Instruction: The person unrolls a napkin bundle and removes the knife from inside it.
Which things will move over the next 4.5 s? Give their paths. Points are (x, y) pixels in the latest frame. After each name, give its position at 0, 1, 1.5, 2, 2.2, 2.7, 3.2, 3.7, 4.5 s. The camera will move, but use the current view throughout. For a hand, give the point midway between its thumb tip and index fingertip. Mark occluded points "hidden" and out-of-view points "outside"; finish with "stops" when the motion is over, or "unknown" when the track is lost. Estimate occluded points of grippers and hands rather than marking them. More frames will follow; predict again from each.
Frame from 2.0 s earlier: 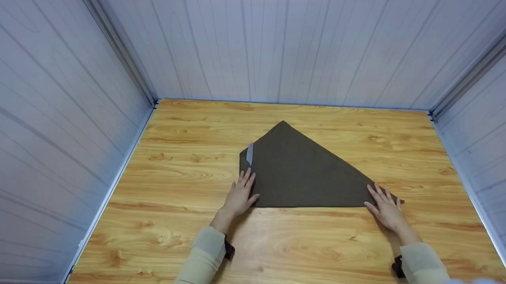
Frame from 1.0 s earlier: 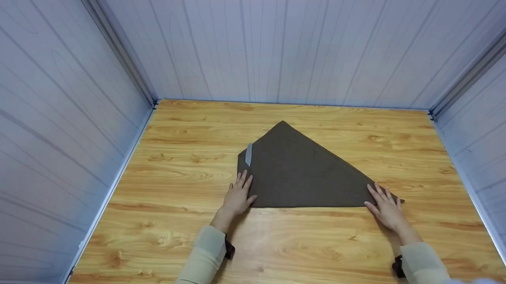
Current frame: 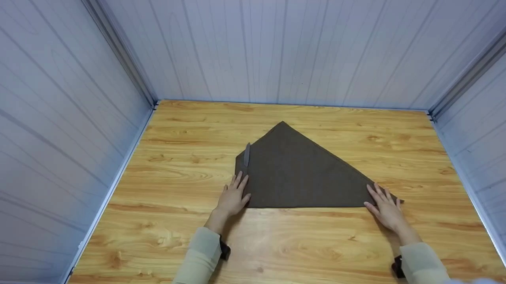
left hand: (247, 184) (243, 182) (240, 182) (238, 182) (236, 183) (232, 184) (230, 185) (231, 184) (237, 184)

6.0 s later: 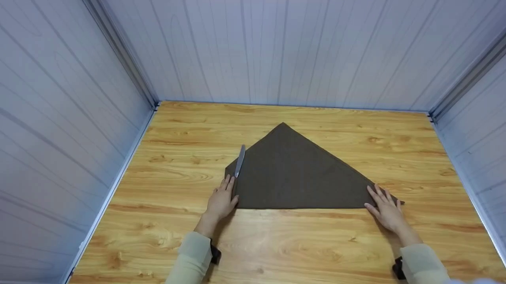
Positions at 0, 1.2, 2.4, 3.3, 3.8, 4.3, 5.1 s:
left hand: (233, 185) (229, 184) (222, 185) (218, 186) (226, 186) stops

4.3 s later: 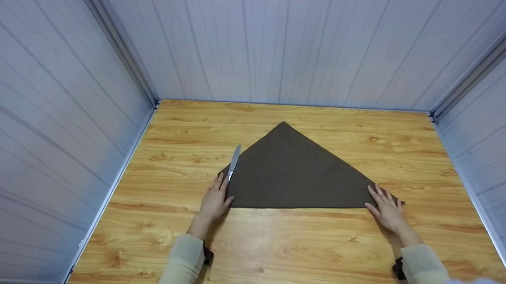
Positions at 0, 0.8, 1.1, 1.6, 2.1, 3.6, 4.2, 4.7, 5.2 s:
left hand: (228, 185) (225, 184) (223, 184) (222, 184) (221, 184) stops

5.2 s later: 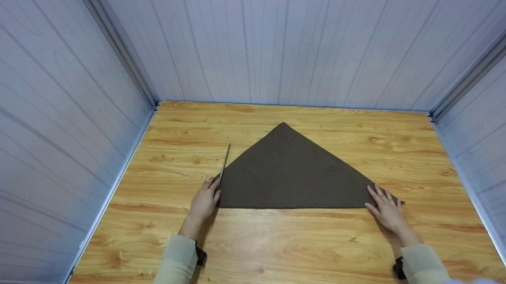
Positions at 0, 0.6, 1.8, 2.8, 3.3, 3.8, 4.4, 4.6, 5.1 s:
left hand: (218, 183) (217, 183) (213, 185) (215, 187) (215, 188) (213, 189) (211, 189) stops

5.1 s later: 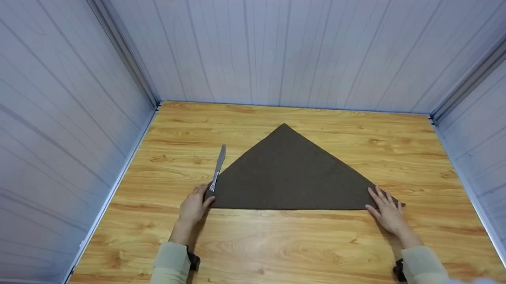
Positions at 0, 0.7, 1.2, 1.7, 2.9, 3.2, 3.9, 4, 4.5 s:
left hand: (208, 189) (208, 190) (210, 190) (210, 191) (205, 190) (202, 190) stops

